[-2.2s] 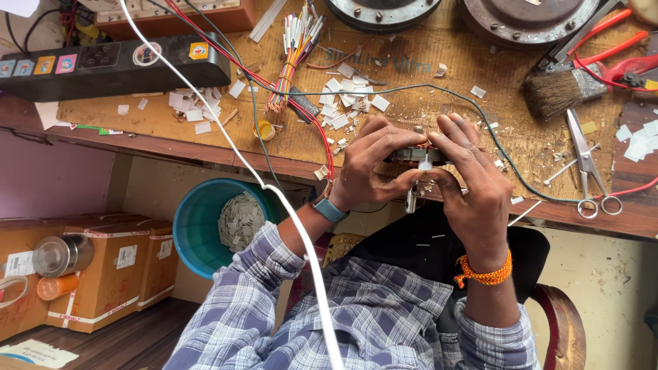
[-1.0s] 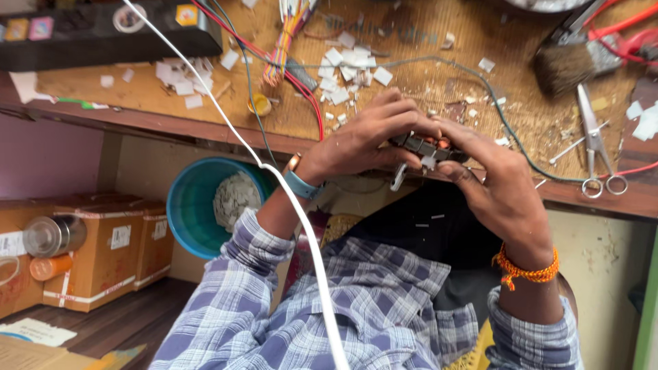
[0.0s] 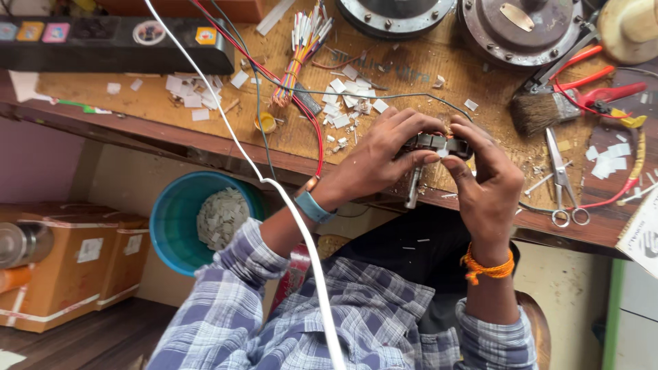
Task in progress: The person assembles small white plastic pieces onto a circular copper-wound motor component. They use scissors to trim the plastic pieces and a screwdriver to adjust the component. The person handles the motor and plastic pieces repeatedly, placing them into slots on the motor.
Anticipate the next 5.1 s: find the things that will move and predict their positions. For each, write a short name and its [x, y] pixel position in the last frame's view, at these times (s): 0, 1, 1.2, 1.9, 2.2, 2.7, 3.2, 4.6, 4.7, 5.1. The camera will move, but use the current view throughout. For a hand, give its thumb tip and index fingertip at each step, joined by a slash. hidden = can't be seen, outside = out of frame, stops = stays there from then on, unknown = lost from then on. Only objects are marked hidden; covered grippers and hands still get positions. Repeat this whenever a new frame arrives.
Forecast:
copper-wound motor stator: [439, 145] [451, 149] [449, 153] [438, 150] [434, 159] [429, 166] [430, 157] [449, 136] [446, 136] [437, 135]
left hand: [436, 159]/[441, 129] [450, 164]/[462, 133] [448, 166]/[458, 138] [429, 158]/[442, 133] [428, 169]/[438, 146] [426, 176]/[432, 150] [420, 169]/[438, 151] [431, 170]/[448, 128] [434, 166]/[450, 129] [429, 160]/[444, 129]
right hand: [441, 156]/[457, 124] [449, 156]/[465, 130] [447, 158]/[465, 135] [439, 156]/[452, 129] [432, 167]/[447, 140] [432, 174]/[446, 148] [435, 174]/[447, 148] [640, 165]/[632, 159] [638, 163]/[629, 158] [642, 173]/[631, 169]

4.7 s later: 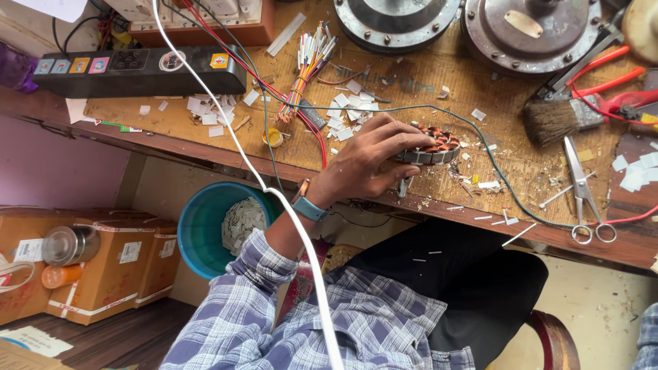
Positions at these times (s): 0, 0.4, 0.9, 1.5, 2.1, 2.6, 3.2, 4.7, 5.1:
copper-wound motor stator: [428, 146] [419, 145] [420, 137] [415, 138] [412, 143] [411, 142] [422, 133] [415, 140] [409, 140]
green-handled screwdriver: hidden hidden hidden [513, 169] [488, 172] [481, 152] [496, 143] [497, 148] [521, 159]
left hand: [418, 175]/[430, 139] [414, 169]/[424, 139] [417, 169]/[408, 114] [419, 167]/[419, 132] [411, 175]/[405, 105] [408, 173]/[404, 111] [410, 152]/[414, 139] [406, 175]/[409, 136] [403, 168]/[400, 136]
right hand: [653, 168]/[644, 162] outside/[646, 174] [656, 194]/[639, 192] [489, 163]/[502, 147] [457, 161]/[472, 153] [449, 145]/[462, 132] [476, 139]/[472, 134] [485, 145]/[473, 141] [511, 161]/[501, 152]

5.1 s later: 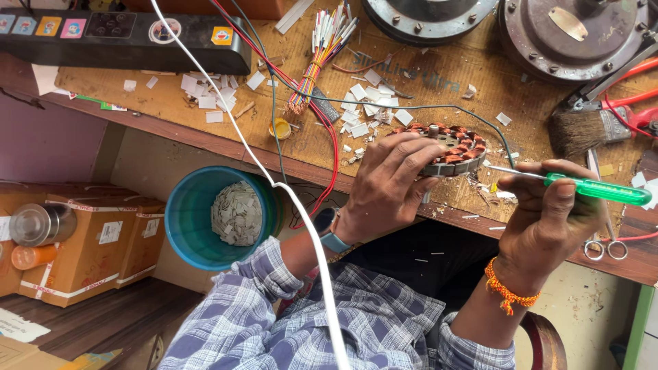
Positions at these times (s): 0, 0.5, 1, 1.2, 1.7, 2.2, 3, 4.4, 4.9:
copper-wound motor stator: [448, 150] [460, 151] [458, 152] [459, 155] [461, 153] [460, 151] [463, 148] stops
green-handled screwdriver: [571, 184] [553, 198] [521, 225] [514, 229] [583, 235] [562, 217] [556, 218] [570, 118] [548, 110]
left hand: [435, 179]/[440, 145] [448, 187]/[464, 149] [451, 185]/[465, 150] [450, 191]/[465, 151] [448, 193]/[466, 152] [450, 198]/[467, 161] [449, 188]/[464, 159] [467, 183]/[502, 128] [464, 182]/[487, 151]
right hand: [562, 186]/[544, 171] [536, 191]/[523, 178] [501, 210]/[503, 195] [492, 216]/[499, 200] [576, 225]/[563, 214] [556, 210]/[543, 200] [555, 217]/[541, 205] [557, 126]/[533, 133] [513, 117]/[524, 120]

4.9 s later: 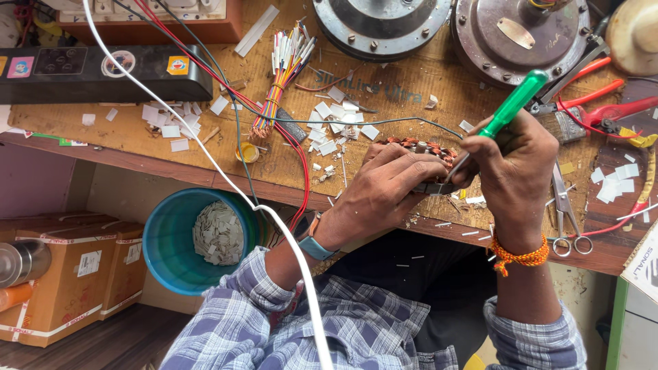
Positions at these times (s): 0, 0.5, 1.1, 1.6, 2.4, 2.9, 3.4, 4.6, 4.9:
green-handled screwdriver: [498, 123] [493, 120] [476, 113] [490, 115] [488, 118] [486, 119] [477, 120] [585, 171] [513, 134]
right hand: [466, 132]/[478, 133] [458, 131]/[473, 129] [444, 126]/[457, 134] [458, 127]/[465, 135] [456, 131]/[467, 137] [453, 134]/[461, 142] [443, 135]/[449, 145] [592, 175]/[561, 170] [524, 133]/[519, 119]

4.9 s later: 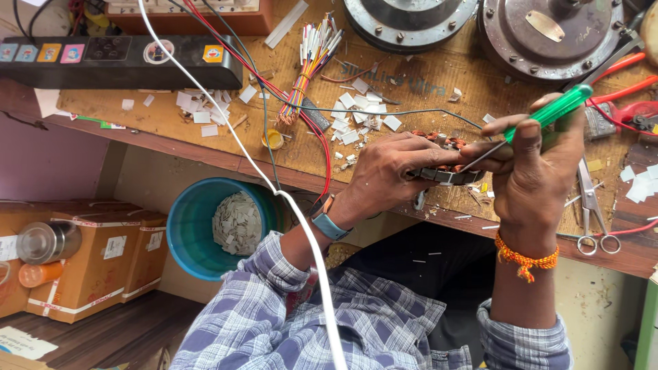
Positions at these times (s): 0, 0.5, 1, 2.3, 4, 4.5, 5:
green-handled screwdriver: [531, 123] [516, 119] [510, 122] [489, 212] [574, 193] stops
left hand: [442, 184]/[459, 154] [442, 182]/[452, 153] [442, 184]/[454, 154] [451, 181]/[469, 150] [350, 136]/[357, 122] [353, 122]/[351, 115] [363, 136]/[356, 115]
right hand: [542, 124]/[538, 111] [530, 113]/[524, 109] [517, 103]/[513, 107] [464, 187]/[461, 186] unknown

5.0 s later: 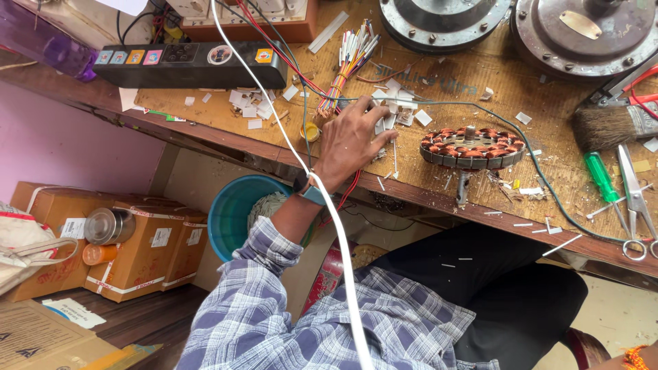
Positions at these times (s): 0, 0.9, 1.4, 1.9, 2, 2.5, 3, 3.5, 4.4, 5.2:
steel scissors: [634, 199] [634, 199] [634, 199] [634, 199] [634, 199] [634, 199] [643, 213] outside [504, 292] [505, 294]
small white plastic piece: hidden [429, 241] [443, 254] [441, 265] [441, 267] [437, 266] [472, 271] [512, 276] [520, 253] [520, 254]
left hand: [393, 133]/[386, 114] [423, 243]/[427, 234] [443, 256]/[446, 246] [450, 272]/[445, 256] [448, 274]/[444, 258] [444, 271]/[443, 259] [453, 266]/[461, 264] [508, 267]/[514, 268] [525, 246]/[522, 246] [524, 245]/[519, 246]

